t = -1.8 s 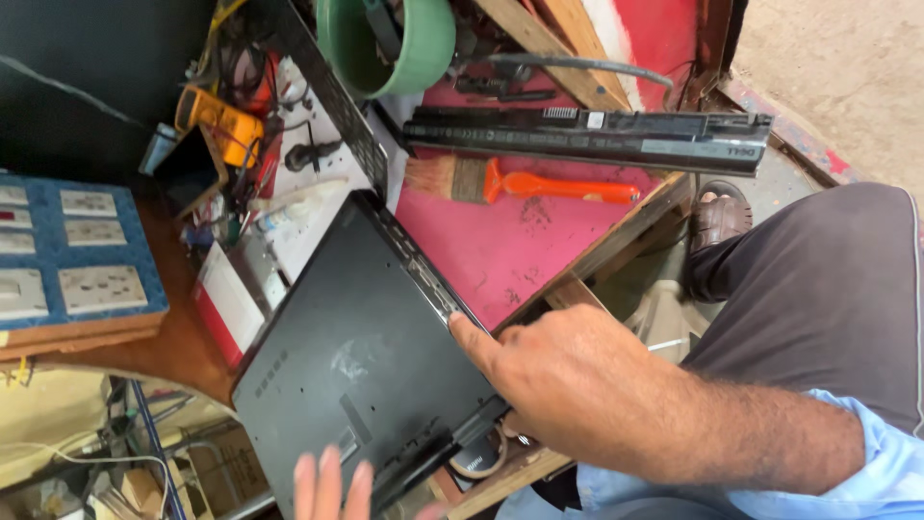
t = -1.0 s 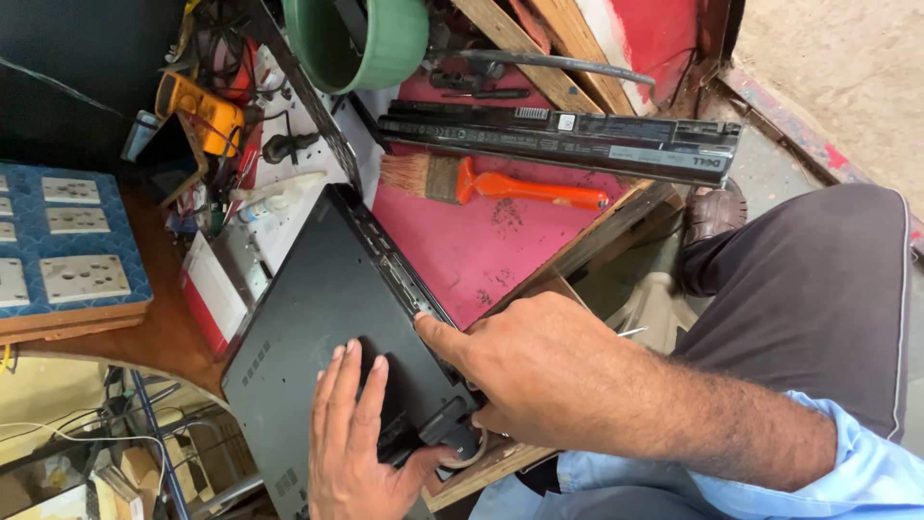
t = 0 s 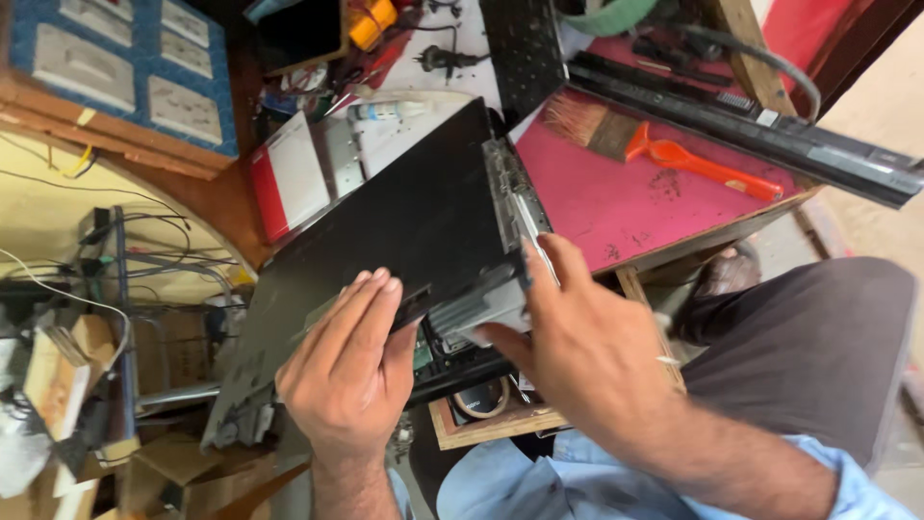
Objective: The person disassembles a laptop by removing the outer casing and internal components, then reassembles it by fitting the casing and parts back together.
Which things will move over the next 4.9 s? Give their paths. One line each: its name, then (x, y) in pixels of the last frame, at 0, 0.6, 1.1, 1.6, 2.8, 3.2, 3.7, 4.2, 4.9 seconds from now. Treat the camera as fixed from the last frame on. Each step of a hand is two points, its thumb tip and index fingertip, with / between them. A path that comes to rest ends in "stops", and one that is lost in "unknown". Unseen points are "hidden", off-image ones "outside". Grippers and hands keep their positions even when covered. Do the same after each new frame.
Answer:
black laptop bottom cover: (368, 267) (302, 278) (303, 292) (321, 277) (397, 283) (416, 281) (430, 310) (464, 314) (436, 323)
laptop body with motherboard: (448, 361) (448, 361) (448, 361) (448, 361) (448, 361) (438, 291) (449, 318) (478, 321) (465, 342)
silver hard drive caddy: (484, 303) (500, 244) (557, 225) (667, 87) (650, 102) stops
small black-handled screwdriver: (661, 360) hidden hidden hidden (592, 350) (594, 372) (600, 385) (563, 250) (622, 250)
left hand: (415, 300)/(391, 278) (403, 274)/(372, 247) (398, 280)/(357, 249) (414, 297)/(383, 265) (470, 370)/(442, 341) (338, 346)/(300, 341) (337, 372)/(328, 361) (344, 352)/(321, 345) (325, 347)/(316, 342)
right hand: (480, 333)/(520, 246) (469, 286)/(509, 202) (536, 274)/(616, 115) (624, 159)/outside (552, 342)/(550, 288) (554, 364)/(551, 317) (550, 377)/(561, 359) (522, 252)/(530, 185) (485, 224)/(488, 169)

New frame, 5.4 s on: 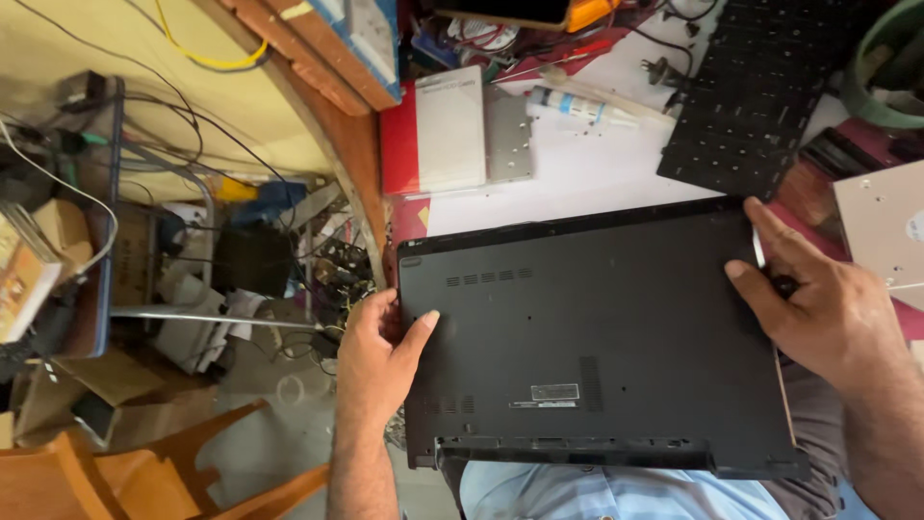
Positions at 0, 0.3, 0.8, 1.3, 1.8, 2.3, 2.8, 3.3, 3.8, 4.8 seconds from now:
black laptop bottom cover: (585, 335) (576, 334) (571, 336) (564, 328) (560, 328) (565, 337) (561, 344) (566, 343) (564, 328) (562, 295)
laptop body with motherboard: (585, 341) (567, 342) (560, 348) (552, 345) (553, 344) (552, 349) (546, 357) (553, 362) (555, 347) (559, 313)
small black-handled screwdriver: (783, 285) (778, 277) (772, 269) (782, 269) (650, 237) (526, 207) (525, 207) (525, 192) (517, 207) (802, 353)
left hand: (433, 313)/(401, 292) (429, 305)/(392, 291) (418, 304)/(391, 287) (407, 285)/(388, 269) (405, 286)/(387, 260) (412, 285)/(398, 255) (410, 287)/(397, 257) (413, 285)/(395, 260) (414, 279)/(385, 251) (426, 290)/(393, 285)
right hand: (732, 270)/(755, 202) (728, 269)/(766, 200) (725, 262)/(761, 200) (721, 268)/(768, 191) (658, 248)/(711, 175) (509, 238)/(509, 214) (509, 240)/(514, 218) (514, 236)/(520, 217) (503, 231)/(517, 218) (751, 342)/(777, 280)

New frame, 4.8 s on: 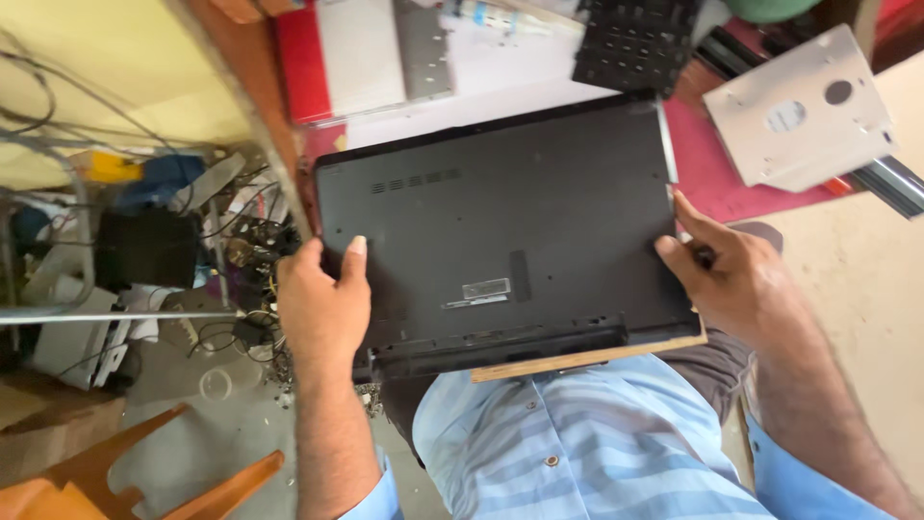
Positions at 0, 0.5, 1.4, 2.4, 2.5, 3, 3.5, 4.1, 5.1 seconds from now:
black laptop bottom cover: (498, 231) (494, 235) (534, 224) (461, 303) (452, 323) (395, 354) (380, 373) (364, 369) (395, 364)
laptop body with motherboard: (498, 238) (494, 242) (529, 154) (427, 222) (406, 240) (343, 271) (339, 296) (342, 298) (375, 309)
small black-handled screwdriver: (703, 257) (768, 257) (812, 191) (475, 344) (459, 331) (436, 355) (464, 357) (458, 370) (548, 380)
left hand: (362, 241)/(326, 241) (293, 286)/(280, 252) (279, 318)/(202, 244) (237, 319)/(92, 255) (231, 338)/(52, 276) (291, 381)/(277, 347) (271, 392)/(281, 348) (295, 394)/(268, 373) (297, 412)/(257, 363)
right hand: (664, 253)/(679, 198) (699, 263)/(709, 194) (716, 199)/(759, 141) (408, 322)/(406, 267) (405, 324)/(412, 271) (401, 346)/(377, 287) (405, 342)/(398, 289) (402, 367)/(405, 299) (452, 363)/(467, 294)

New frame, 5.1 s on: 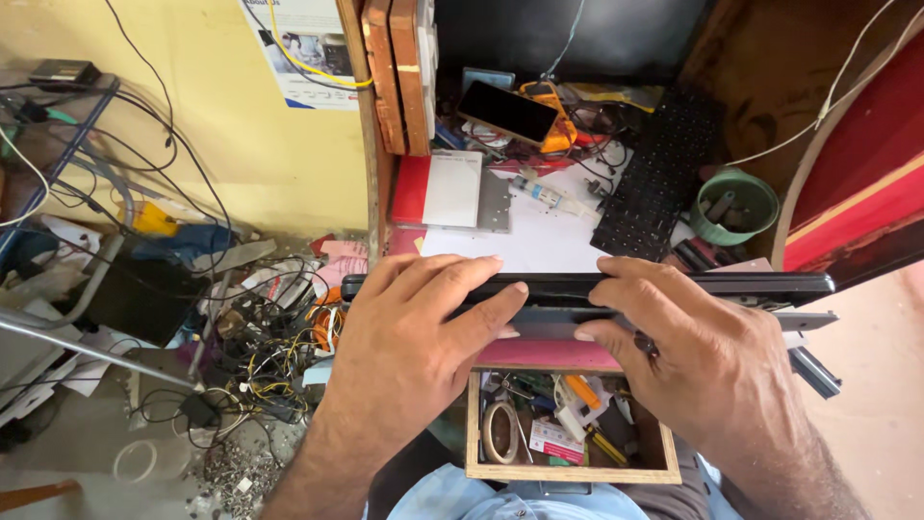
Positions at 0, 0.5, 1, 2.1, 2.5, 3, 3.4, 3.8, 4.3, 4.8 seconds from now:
black laptop bottom cover: (570, 321) (575, 319) (588, 326) (598, 324) (550, 272) (537, 312) (535, 311) (536, 315) (540, 312) (546, 301)
laptop body with motherboard: (570, 287) (576, 287) (589, 298) (599, 291) (554, 265) (535, 318) (534, 317) (534, 321) (538, 318) (545, 307)
small black-handled screwdriver: (648, 347) (690, 376) (720, 371) (851, 335) (725, 312) (664, 312) (662, 304) (657, 303) (662, 305) (694, 302)
left hand: (503, 339)/(520, 292) (504, 338)/(526, 288) (485, 342)/(527, 297) (451, 327)/(400, 244) (423, 276)/(383, 240) (428, 295)/(406, 294) (435, 295)/(399, 295) (438, 300)/(397, 301) (440, 301)/(405, 292) (431, 296)/(399, 280)
right hand: (589, 336)/(608, 298) (622, 367)/(615, 309) (647, 364)/(666, 320) (751, 346)/(797, 256) (684, 301)/(709, 260) (634, 304)/(647, 290) (636, 298)/(657, 294) (632, 302)/(653, 300) (631, 301)/(658, 296) (652, 297)/(670, 271)

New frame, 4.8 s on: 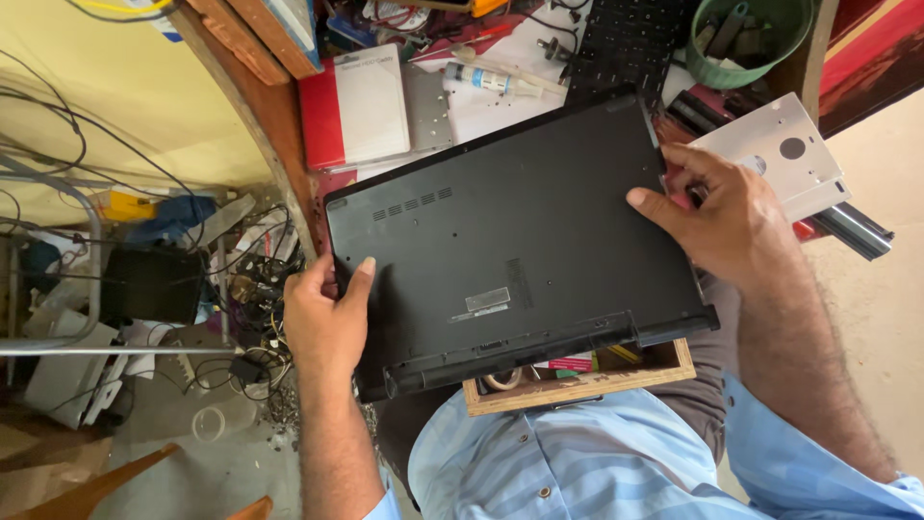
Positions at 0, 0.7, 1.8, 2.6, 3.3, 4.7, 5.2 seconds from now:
black laptop bottom cover: (505, 238) (505, 243) (519, 240) (517, 240) (524, 245) (590, 421) (591, 417)
small black-handled screwdriver: (697, 194) (665, 210) (675, 222) (697, 218) (708, 218) (732, 148) (582, 160)
left hand: (371, 265)/(334, 254) (413, 168)/(396, 175) (373, 238)/(339, 256) (391, 363)/(360, 344) (380, 225)/(348, 215) (353, 437)/(333, 429) (354, 426)/(342, 419)
right hand: (638, 202)/(663, 155) (621, 218)/(646, 169) (627, 221)/(643, 174) (643, 216)/(665, 170) (671, 226)/(680, 190) (687, 174)/(671, 149) (555, 175)/(537, 157)

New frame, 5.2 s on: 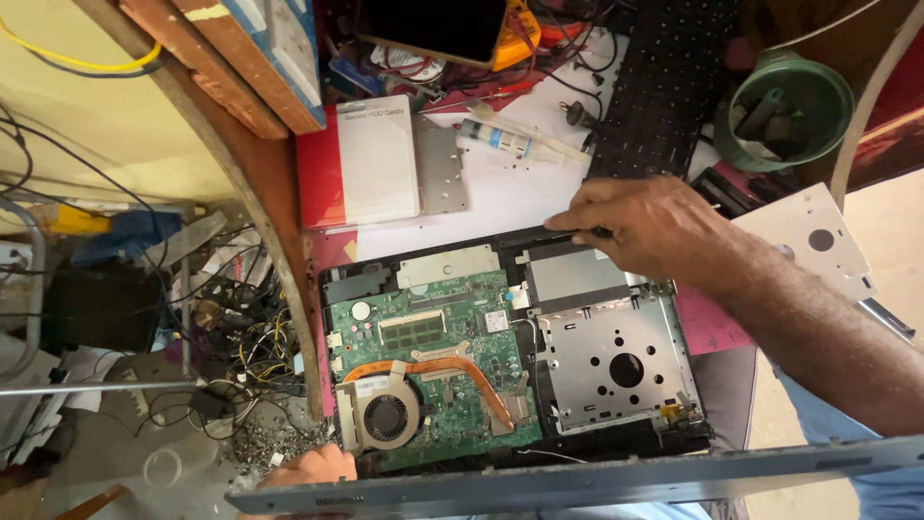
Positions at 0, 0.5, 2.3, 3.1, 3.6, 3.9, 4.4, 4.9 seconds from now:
black laptop bottom cover: (592, 481) (582, 488) (624, 491) (624, 490) (628, 499) (608, 494) (592, 473) (552, 479)
small black-handled screwdriver: (603, 233) (591, 247) (655, 225) (641, 227) (643, 224) (646, 215) (545, 242) (532, 240)
left hand: (334, 491)/(320, 482) (330, 502)/(320, 489) (350, 444)/(336, 444) (323, 482)/(312, 480) (321, 486)/(312, 488) (343, 490)/(336, 493) (344, 512)/(343, 486) outside/(344, 491)
right hand: (572, 247)/(551, 224) (568, 246)/(550, 229) (635, 234)/(618, 216) (630, 232)/(599, 216) (621, 234)/(605, 222) (618, 223)/(599, 211) (520, 254)/(471, 240) (499, 264)/(444, 251)

